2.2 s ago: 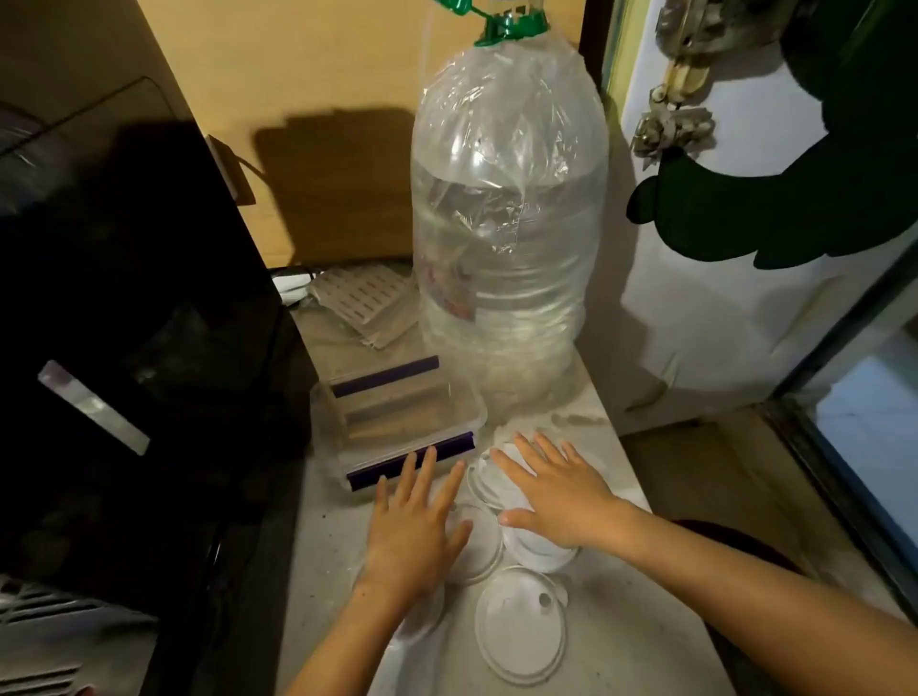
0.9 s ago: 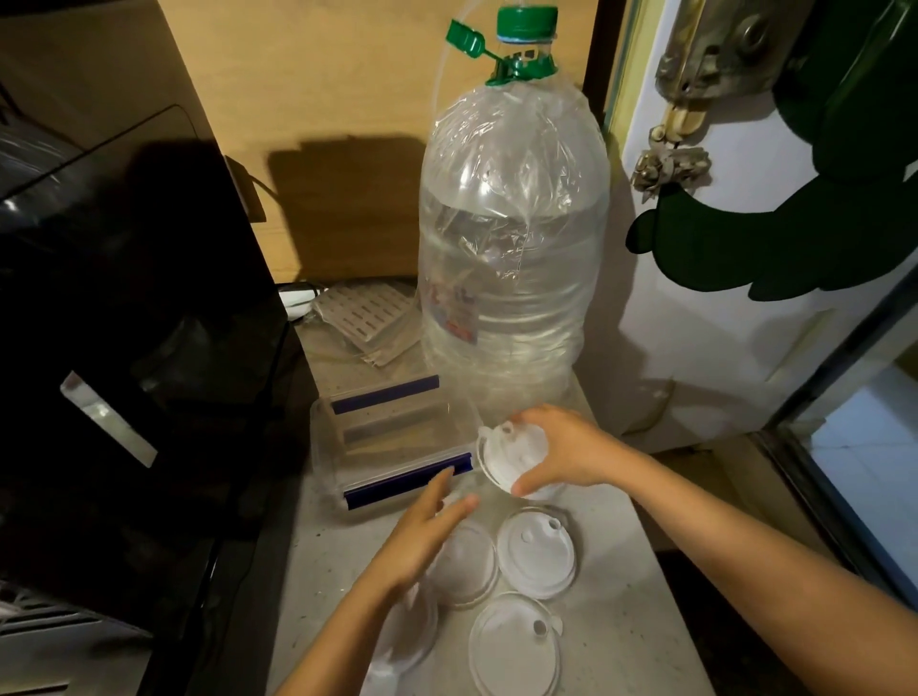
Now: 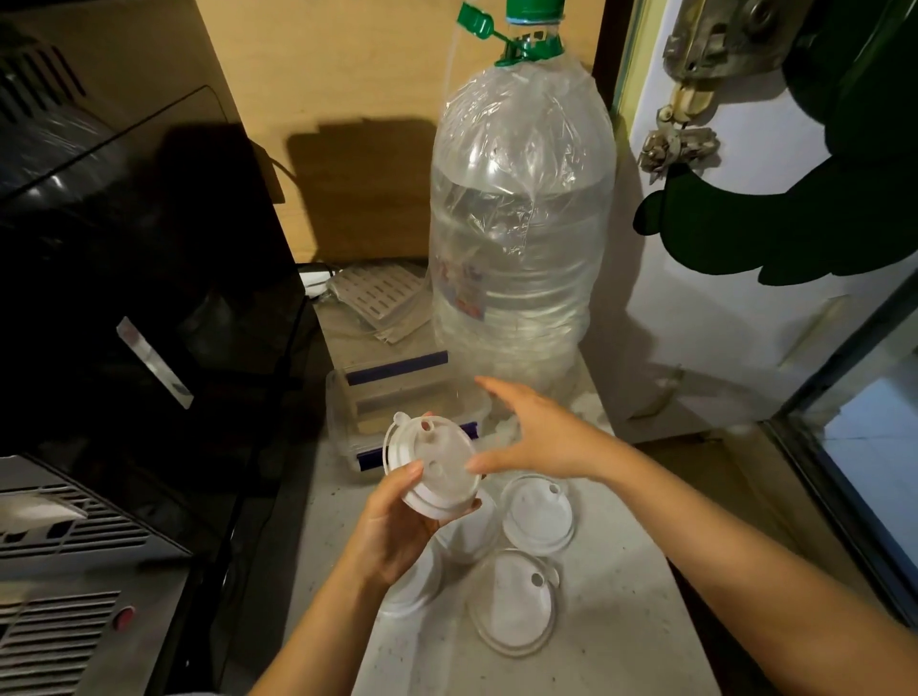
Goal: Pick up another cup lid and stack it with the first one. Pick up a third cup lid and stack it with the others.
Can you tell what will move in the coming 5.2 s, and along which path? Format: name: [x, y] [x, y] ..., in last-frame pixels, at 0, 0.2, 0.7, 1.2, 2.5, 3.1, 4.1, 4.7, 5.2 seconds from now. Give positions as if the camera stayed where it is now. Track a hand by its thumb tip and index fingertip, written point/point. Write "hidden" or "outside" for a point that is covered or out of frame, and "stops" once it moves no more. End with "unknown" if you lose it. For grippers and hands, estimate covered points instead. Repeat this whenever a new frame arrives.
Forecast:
white plastic cup lid: [433, 465] [434, 479] [434, 499] [438, 505] [407, 496] [397, 512] [398, 598] [403, 584] hidden
white plastic cup lid: [538, 512] [538, 512] [533, 508] [537, 507] [433, 496] [423, 513] [425, 607] [429, 593] [410, 589]
white plastic cup lid: [514, 601] [514, 601] [514, 601] [514, 601] [514, 601] [514, 601] [506, 609] [505, 525] [453, 547]
left hand: [435, 473]/[460, 431] [435, 487]/[459, 446] [437, 504]/[464, 477] [441, 505]/[462, 478] [395, 474]/[464, 443] [424, 516]/[455, 475] [424, 603]/[454, 551] [414, 558]/[460, 520] [401, 538]/[466, 513]
right hand: [457, 466]/[466, 367] [506, 469]/[522, 389] [501, 529]/[527, 466] [510, 526]/[533, 471] [452, 528]/[400, 434] [449, 556]/[423, 425] [488, 639]/[508, 562] [502, 586]/[494, 467] [474, 583]/[426, 497]

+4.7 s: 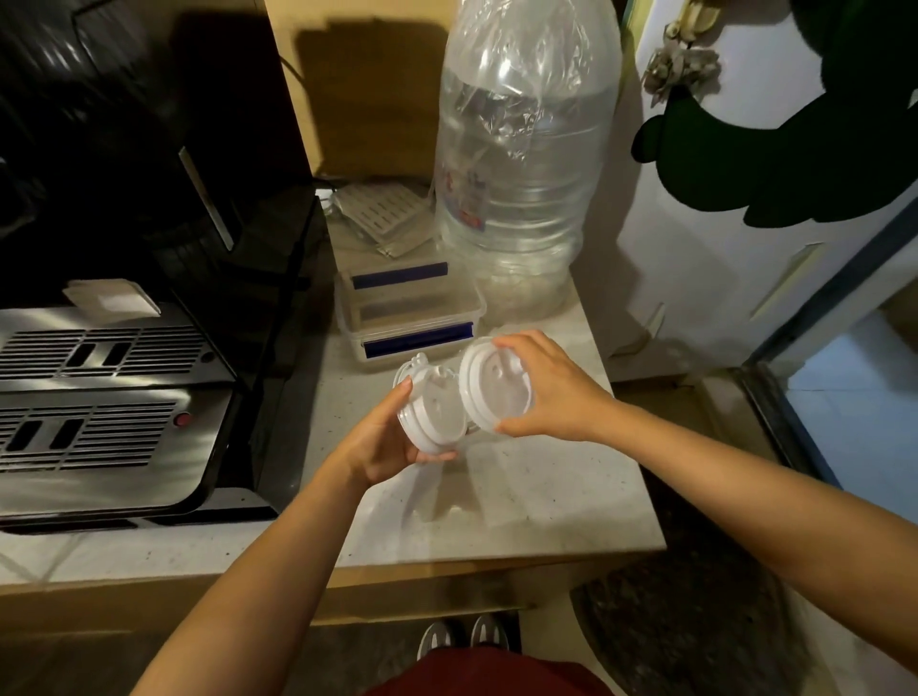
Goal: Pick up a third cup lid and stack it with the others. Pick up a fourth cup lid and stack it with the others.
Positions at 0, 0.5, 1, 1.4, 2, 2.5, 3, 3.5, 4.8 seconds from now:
white plastic cup lid: [496, 385] [452, 393] [445, 383] [427, 382] [380, 392] [378, 394] [394, 379] [402, 361] hidden
white plastic cup lid: [465, 401] [465, 401] [465, 401] [465, 401] [450, 397] [452, 400] [461, 357] [428, 356] [354, 395]
left hand: [423, 384]/[458, 381] [414, 362]/[464, 371] [419, 353]/[463, 352] [417, 375]/[447, 363] [366, 384]/[397, 373] [365, 386]/[393, 376] [382, 368]/[408, 365] [383, 338]/[427, 339] [340, 393]/[368, 375]
right hand: [492, 427]/[489, 338] [469, 422]/[431, 351] [454, 418]/[419, 352] [461, 407]/[421, 335] [446, 434]/[439, 369] [452, 433]/[435, 377] [464, 389]/[445, 329] [426, 390]/[403, 318] [411, 448]/[399, 377]

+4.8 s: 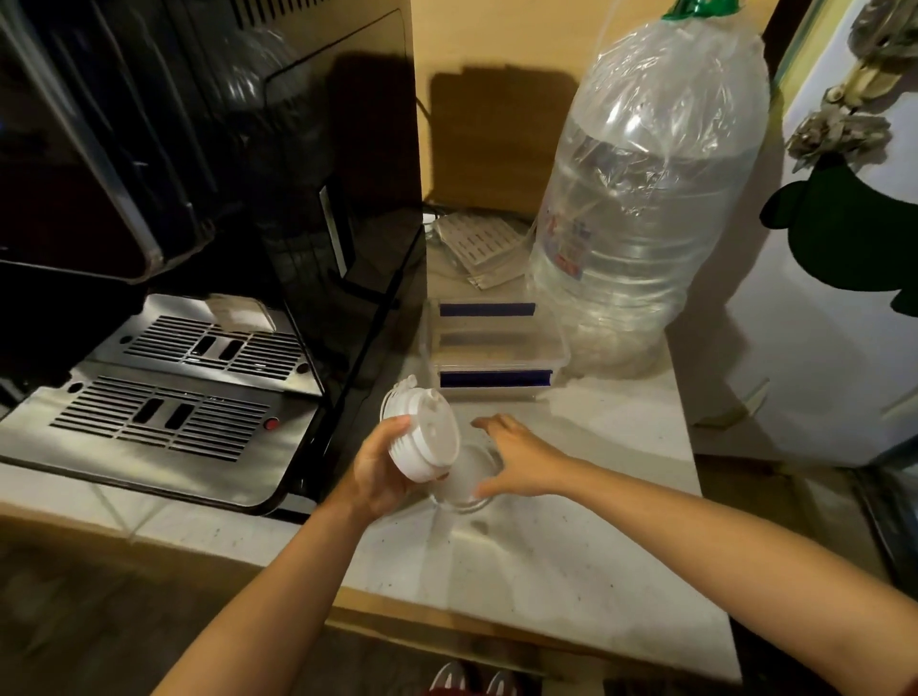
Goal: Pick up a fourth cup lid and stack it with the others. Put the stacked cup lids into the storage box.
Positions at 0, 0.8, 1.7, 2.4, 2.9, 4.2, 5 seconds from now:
white plastic cup lid: [427, 432] [418, 456] [514, 352] hidden hidden hidden hidden
white plastic cup lid: [465, 478] [470, 460] [546, 347] [546, 308] [549, 291] [540, 266] [516, 293]
left hand: [416, 432]/[443, 411] [410, 447]/[429, 436] [509, 346]/[528, 339] [528, 308]/[544, 297] [529, 294]/[554, 279] [510, 250]/[553, 258] [512, 336]/[500, 267]
right hand: [469, 490]/[470, 414] [455, 492]/[468, 430] [517, 359]/[534, 314] [519, 331]/[541, 277] [524, 318]/[543, 262] [529, 327]/[531, 241] [508, 330]/[515, 275]

